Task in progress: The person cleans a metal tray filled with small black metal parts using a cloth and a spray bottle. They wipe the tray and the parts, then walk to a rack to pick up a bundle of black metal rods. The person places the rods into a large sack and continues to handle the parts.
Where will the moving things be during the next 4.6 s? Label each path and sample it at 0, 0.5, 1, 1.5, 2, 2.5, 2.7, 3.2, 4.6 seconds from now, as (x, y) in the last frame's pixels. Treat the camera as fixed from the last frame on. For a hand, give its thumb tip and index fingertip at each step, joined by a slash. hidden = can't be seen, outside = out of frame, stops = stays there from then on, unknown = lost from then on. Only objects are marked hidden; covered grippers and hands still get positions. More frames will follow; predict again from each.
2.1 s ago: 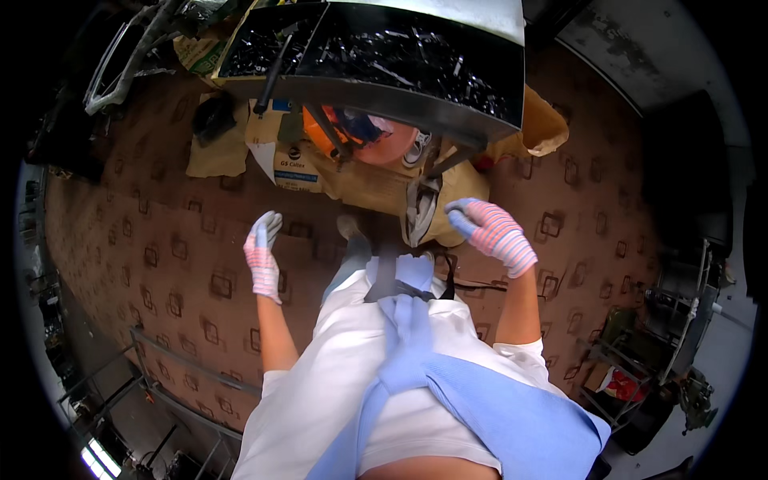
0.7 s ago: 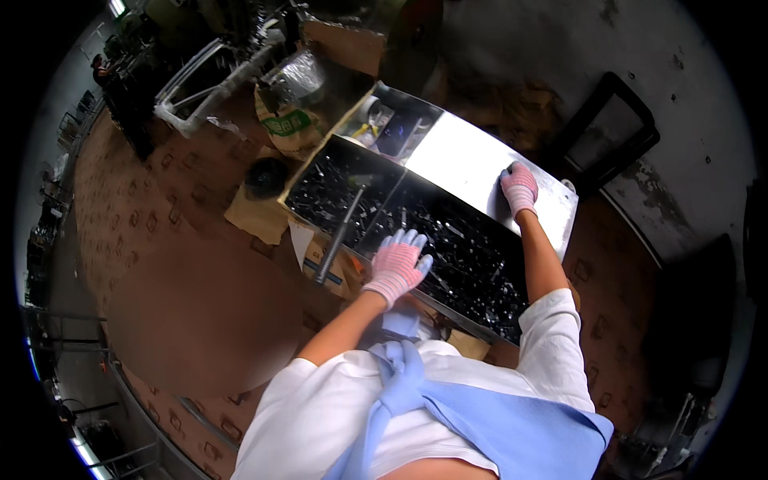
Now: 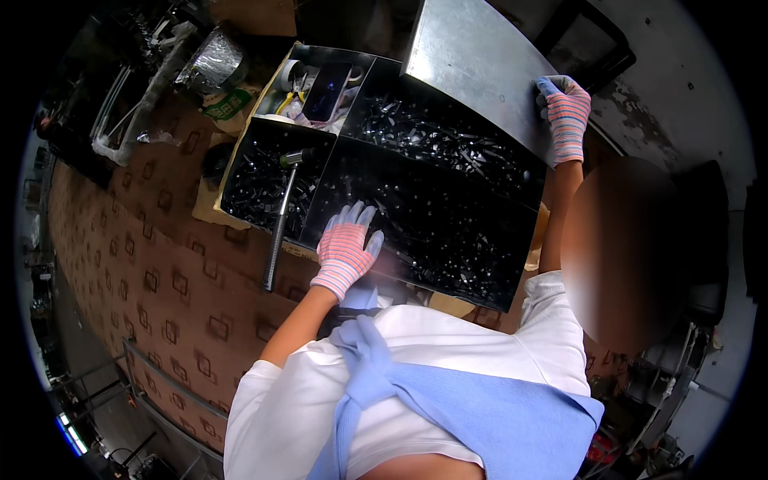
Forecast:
shiny sheet-metal tray lid: (480, 70) (463, 88) (456, 95) (478, 78) (483, 94) (447, 111) (442, 125) (437, 123) (372, 173)
left hand: (377, 236)/(368, 208) (378, 236)/(369, 208) (372, 236)/(370, 209) (362, 236)/(365, 219) (364, 234)/(366, 221) (363, 230)/(347, 192) (363, 231)/(347, 193) (364, 230)/(351, 195) (232, 321)/(234, 302)
right hand: (540, 78)/(540, 81) (504, 85)/(505, 89) (483, 87)/(484, 90) (518, 78)/(519, 79) (511, 98)/(513, 100) (469, 109)/(473, 108) (462, 113)/(465, 112) (460, 117)/(464, 116) (120, 429)/(99, 416)

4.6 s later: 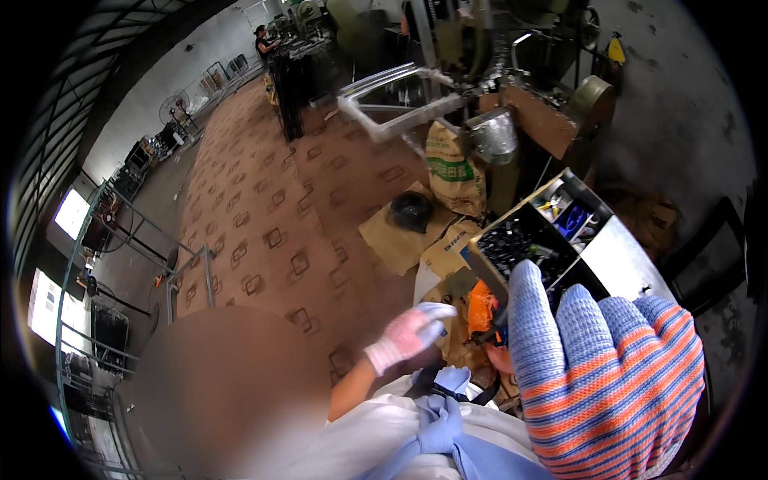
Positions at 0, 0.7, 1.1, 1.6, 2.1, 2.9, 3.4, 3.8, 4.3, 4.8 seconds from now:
left hand: (437, 326)/(452, 314) (231, 385)/(230, 377) (213, 371)/(214, 366) (190, 297)/(197, 296) (187, 228)/(194, 229) (224, 212)/(227, 217) (215, 137)/(218, 138) (265, 95)/(272, 95) (245, 118)/(246, 122) (241, 111)/(243, 114)
right hand: (515, 298)/(489, 267) (162, 270)/(154, 266) (216, 259)/(219, 264) (216, 232)/(220, 237) (232, 181)/(235, 184) (244, 125)/(245, 127) (255, 102)/(258, 102) (272, 90)/(275, 91) (293, 81)/(290, 87) (270, 77)/(268, 83)

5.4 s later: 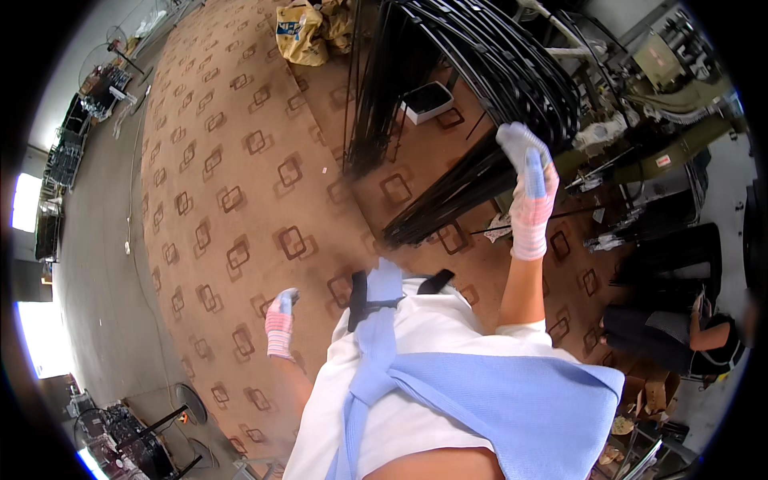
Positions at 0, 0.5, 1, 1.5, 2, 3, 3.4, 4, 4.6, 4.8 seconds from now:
black U-shaped metal tube: hidden hidden (466, 46) (457, 51) (410, 81) (408, 96) (411, 103) (433, 79) (458, 49) hidden
left hand: (287, 293)/(295, 291) (249, 248)/(258, 250) (255, 121)/(264, 124) (287, 69)/(297, 65) (362, 22)/(373, 7) (374, 49)/(380, 37) (374, 51)/(377, 41) (371, 40)/(368, 46) (314, 56)/(318, 56) (258, 89)/(261, 89)
right hand: (535, 153)/(519, 134) (488, 104)/(497, 86) (490, 113)/(503, 106) (490, 111)/(497, 109) (437, 127)/(441, 110) (442, 159)/(451, 149) (438, 168)/(445, 157) (481, 138)/(491, 123) (468, 116)/(487, 100) (393, 86)/(407, 76)

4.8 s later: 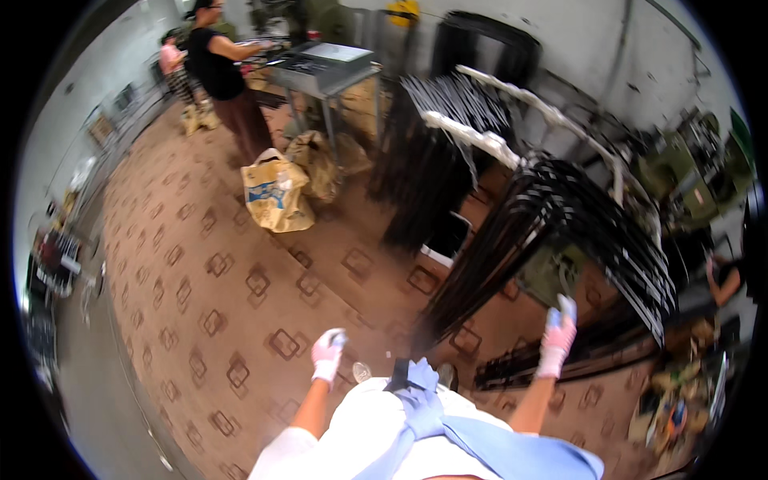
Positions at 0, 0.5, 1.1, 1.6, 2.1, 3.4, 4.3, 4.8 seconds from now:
left hand: (341, 336)/(342, 332) (283, 335)/(285, 333) (280, 244)/(283, 263) (274, 196)/(279, 212) (284, 116)/(286, 129) (317, 77)/(316, 75) stops
right hand: (554, 312)/(560, 296) (396, 307)/(396, 300) (384, 203)/(386, 200) (364, 172)/(365, 172) (344, 129)/(347, 131) (321, 75)/(321, 75) (338, 55)/(340, 53) (334, 61)/(337, 61)

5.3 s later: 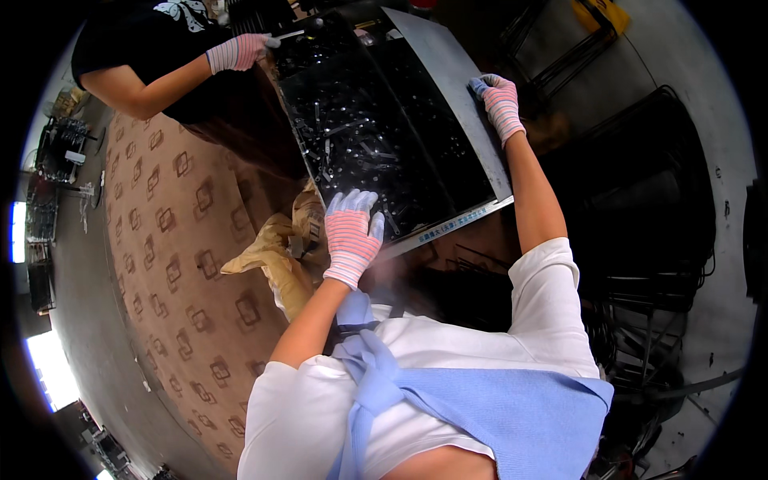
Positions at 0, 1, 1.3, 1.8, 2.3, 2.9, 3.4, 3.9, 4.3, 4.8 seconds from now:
shiny sheet-metal tray lid with handwriting: (458, 90) (487, 88) (501, 91) (527, 109) (527, 119) (465, 109) (451, 109) stops
right hand: (470, 82)/(473, 81) (494, 80)/(495, 79) (508, 81)/(508, 80) (533, 98)/(533, 96) (535, 108)/(535, 107) (464, 95)/(471, 95) (450, 97)/(457, 97) (458, 104)/(464, 104) (457, 104)/(462, 101) (445, 123)/(458, 99)

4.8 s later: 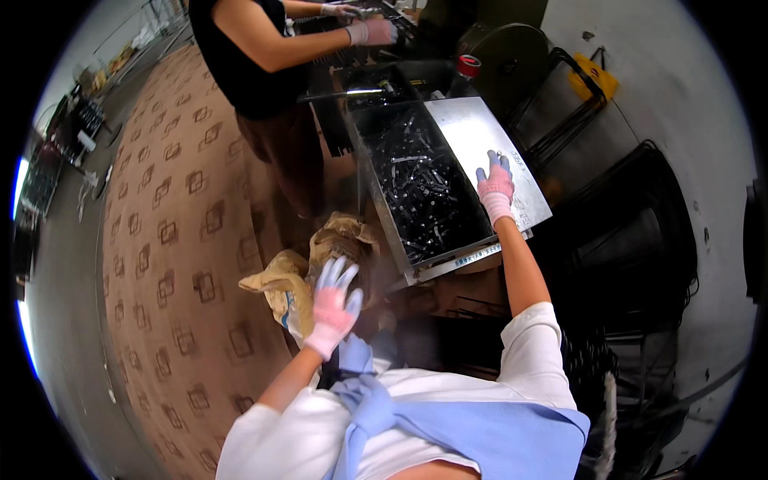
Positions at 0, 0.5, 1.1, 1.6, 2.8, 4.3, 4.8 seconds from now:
left hand: (357, 293)/(355, 267) (374, 291)/(375, 270) (365, 290)/(364, 274) (361, 293)/(361, 278) (177, 403)/(177, 395) (130, 135)/(136, 125) (149, 71)/(158, 68)
right hand: (481, 170)/(492, 152) (492, 151)/(496, 152) (494, 147)/(496, 150) (492, 151)/(497, 149) (188, 335)/(187, 331) (136, 104)/(128, 107) (151, 59)/(144, 64)

